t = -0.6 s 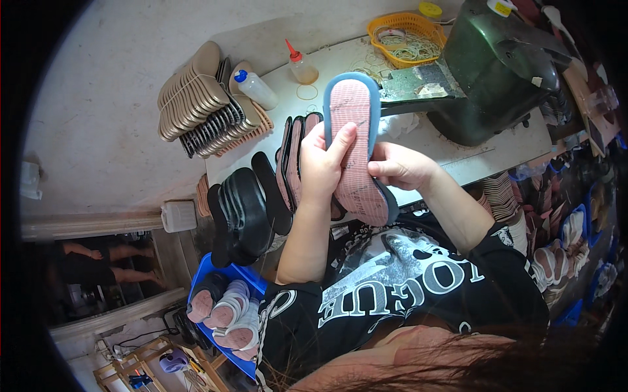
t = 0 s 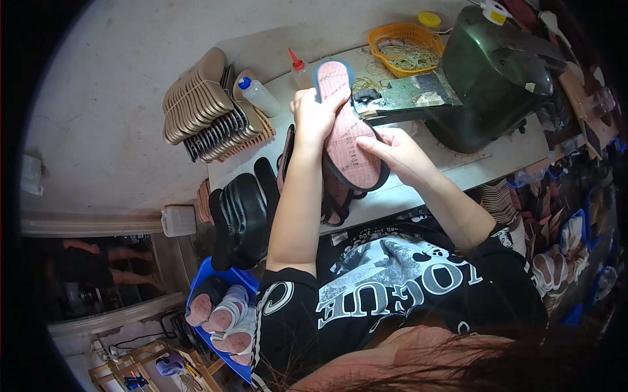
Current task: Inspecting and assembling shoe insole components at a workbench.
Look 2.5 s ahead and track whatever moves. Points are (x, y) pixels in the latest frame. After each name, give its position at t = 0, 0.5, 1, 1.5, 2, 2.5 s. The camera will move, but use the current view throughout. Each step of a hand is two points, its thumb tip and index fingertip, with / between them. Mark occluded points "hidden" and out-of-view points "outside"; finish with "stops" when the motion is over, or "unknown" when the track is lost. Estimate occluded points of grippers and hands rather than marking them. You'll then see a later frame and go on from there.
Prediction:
pink insole with dark edging: (346, 131) (348, 116) (335, 111) (318, 114) (329, 147) (358, 145)
left hand: (346, 96)/(325, 97) (346, 79)/(325, 88) (350, 105)/(346, 97) (340, 105)/(334, 101) (342, 111)/(326, 121) (351, 117)/(328, 127)
right hand: (361, 144)/(350, 142) (362, 143)/(352, 147) (357, 116)/(346, 119) (360, 110)/(347, 115) (358, 115)/(355, 120) (359, 131)/(361, 137)

